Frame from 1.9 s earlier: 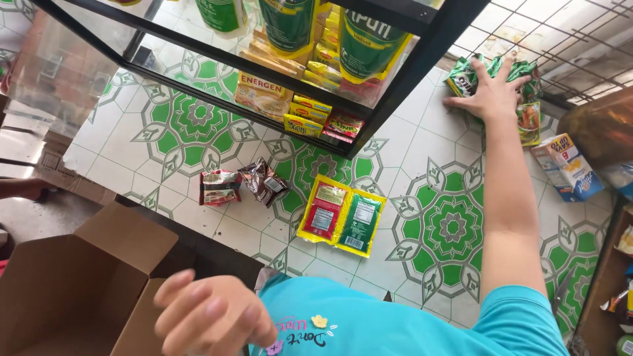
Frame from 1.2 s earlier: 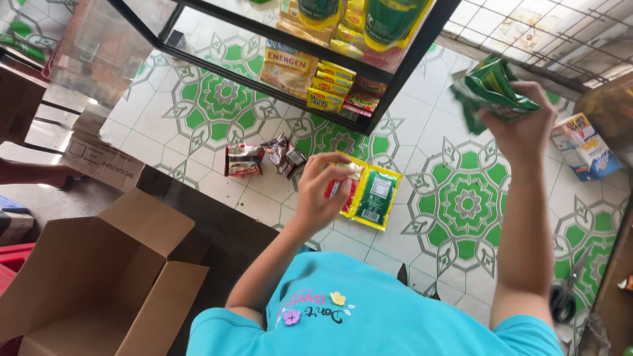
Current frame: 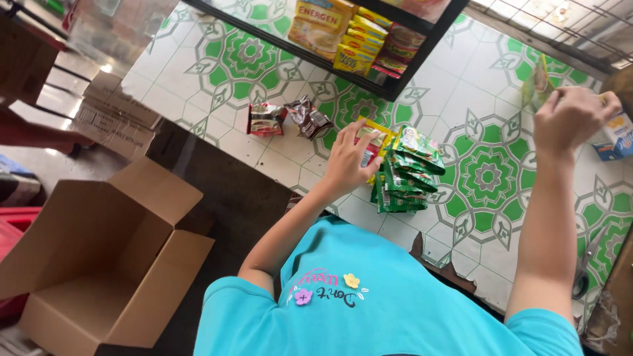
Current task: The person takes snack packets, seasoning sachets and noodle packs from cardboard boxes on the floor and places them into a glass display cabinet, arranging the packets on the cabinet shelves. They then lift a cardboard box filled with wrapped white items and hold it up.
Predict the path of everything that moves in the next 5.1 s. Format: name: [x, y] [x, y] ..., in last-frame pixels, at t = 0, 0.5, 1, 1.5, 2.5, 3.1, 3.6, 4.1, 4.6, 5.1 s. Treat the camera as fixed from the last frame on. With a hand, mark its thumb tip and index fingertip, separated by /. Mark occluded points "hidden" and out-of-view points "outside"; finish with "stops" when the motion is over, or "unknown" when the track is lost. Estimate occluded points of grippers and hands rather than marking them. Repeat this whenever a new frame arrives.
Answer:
green and yellow Knorr packet: [539, 85] [378, 149] [369, 103] [371, 84] [374, 38] [348, 94] [355, 70] [373, 41] [380, 55] [378, 44]
yellow-edged Datu Puti twin pack: [376, 146] [354, 139] [354, 139] [354, 139] [354, 139] [354, 139] [354, 139] [354, 139] [354, 139] [365, 141]
yellow Magic Sarap sachets: [359, 47] [359, 47] [357, 41] [367, 46] [357, 36] [326, 14] stops
left hand: [379, 161]/[378, 133] [377, 170]/[370, 142] [341, 103]/[356, 81] [349, 46]/[363, 39] [341, 54]/[360, 33] [331, 88]/[343, 71] [340, 76]/[361, 61] [385, 42]/[394, 17] [401, 39]/[413, 28] [406, 29]/[409, 22]
right hand: [560, 107]/[556, 105] [416, 130]/[416, 127] [376, 113]/[382, 110] [391, 57]/[388, 50] [378, 51]/[377, 60] [364, 116]/[370, 100] [372, 70]/[389, 51] [375, 42]/[398, 23] [343, 116]/[348, 102] [321, 164]/[355, 140]

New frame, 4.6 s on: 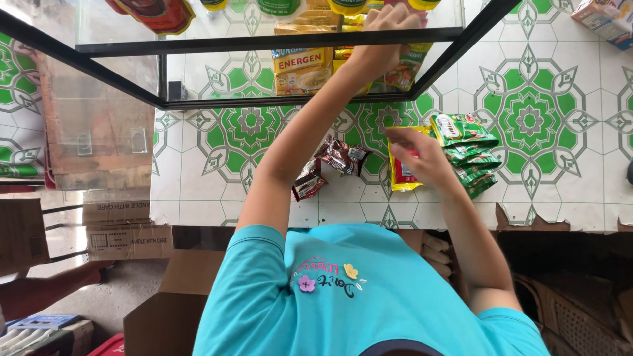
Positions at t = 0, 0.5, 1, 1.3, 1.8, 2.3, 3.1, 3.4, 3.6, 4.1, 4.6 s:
yellow-edged Datu Puti twin pack: [407, 160] [411, 149] [417, 145] [433, 154] [389, 148] [395, 107] [405, 56] [403, 57] [404, 53] [400, 59] [400, 59]
left hand: [408, 41]/[419, 27] [406, 29]/[407, 21] [358, 91]/[360, 58] [371, 86]/[364, 66] [388, 146]/[393, 133] [404, 104]/[394, 90] [393, 60]/[394, 27] [348, 92]/[364, 71] [355, 86]/[371, 63] [318, 85]/[300, 47] [319, 76]/[284, 43]
right hand: [395, 145]/[390, 128] [381, 190]/[402, 153] [410, 178]/[413, 174] [477, 162]/[472, 153] [421, 178]/[420, 171] [386, 147]/[409, 118] [380, 112]/[389, 85] [372, 113]/[381, 86] [376, 104]/[385, 82] [358, 118]/[353, 108] [348, 96]/[349, 81]

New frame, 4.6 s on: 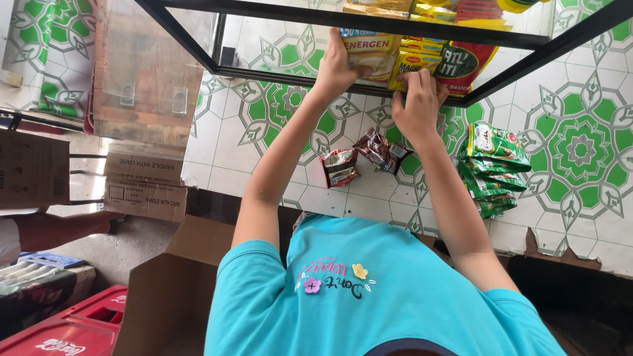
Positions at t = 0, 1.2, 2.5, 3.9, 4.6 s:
green Milo sachet strip: [494, 168] [494, 168] [455, 180] [453, 171] [412, 135]
left hand: [369, 70]/[342, 30] [405, 110]/[401, 55] [439, 158]/[458, 142] [433, 134]/[449, 122] [397, 102]/[381, 67]
right hand: [397, 95]/[401, 79] [446, 159]/[441, 137] [501, 159]/[503, 157] [475, 170]/[488, 143] [456, 199]/[457, 177]

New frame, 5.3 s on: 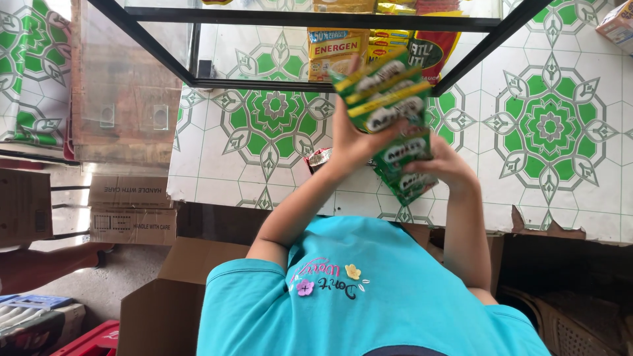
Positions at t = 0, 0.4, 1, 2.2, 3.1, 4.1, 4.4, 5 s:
green Milo sachet strip: [393, 124] [408, 130] [382, 108] [356, 133] [279, 15] hidden hidden hidden
left hand: [404, 127]/[359, 56] [392, 110]/[348, 56] [388, 123]/[338, 78] [367, 146]/[306, 108] [282, 25]/[270, 8] outside outside outside
right hand: [412, 171]/[404, 144] [452, 175]/[456, 152] [417, 141]/[431, 105] [375, 137]/[374, 115] [347, 148]/[339, 132] [336, 157]/[327, 143] [331, 155]/[321, 141] [377, 132]/[372, 117]

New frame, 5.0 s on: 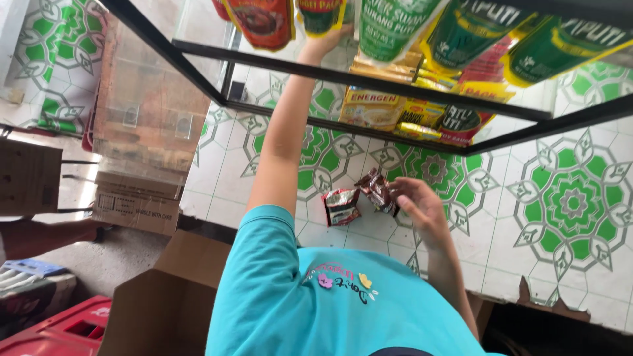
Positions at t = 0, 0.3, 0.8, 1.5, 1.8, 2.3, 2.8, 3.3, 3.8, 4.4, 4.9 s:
dark brown sachet bundle: [378, 191] [386, 204] [391, 212] [334, 182] [317, 99] [340, 58] [345, 57] [344, 70] stops
red and silver sachet bundle: [341, 207] [341, 207] [341, 207] [341, 207] [343, 218] [347, 218] [361, 198] [380, 186] [368, 192] [366, 189] [357, 192]
left hand: [355, 28]/[349, 13] [335, 51]/[324, 34] [382, 186]/[376, 173] [333, 165]/[324, 148] [323, 80]/[310, 60] [347, 53]/[330, 37] [349, 59]/[330, 37] [372, 191]/[367, 170] [355, 187]/[352, 177] [362, 179]/[347, 187] [351, 189]/[344, 185]
right hand: [400, 200]/[398, 182] [398, 206]/[417, 185] [398, 207]/[411, 188] [361, 207]/[371, 187] [338, 230]/[353, 196] [341, 231]/[351, 199] [360, 210]/[371, 185] [370, 195]/[389, 175] [387, 189]/[373, 199] [371, 195]/[366, 189] [384, 194]/[372, 193]

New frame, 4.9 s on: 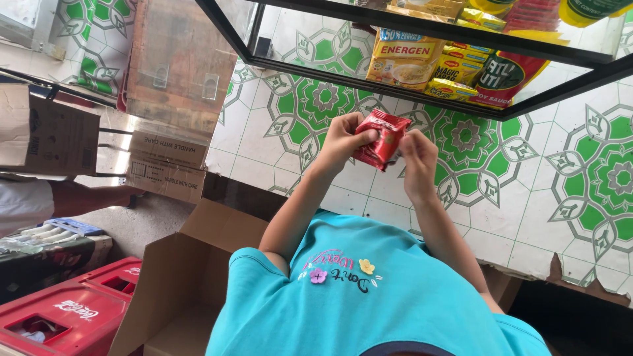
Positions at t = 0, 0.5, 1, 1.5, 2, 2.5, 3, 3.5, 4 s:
red and silver sachet bundle: [380, 137] [398, 136] [350, 37] [369, 41] [371, 4] [361, 26] stops
left hand: [374, 136]/[366, 134] [381, 148]/[384, 124] [346, 39]/[336, 19] [379, 31]/outside [376, 19]/outside [419, 87]/[427, 43] [458, 76]/[474, 41] [460, 74]/[475, 39] [445, 125]/[453, 92]
right hand: [409, 139]/[395, 139] [395, 137]/[401, 139] [398, 144]/[392, 135] [383, 164]/[377, 154] [374, 180]/[368, 169] [423, 109]/[449, 74] [465, 55]/[510, 23] [464, 56]/[515, 27] [454, 144]/[504, 128]

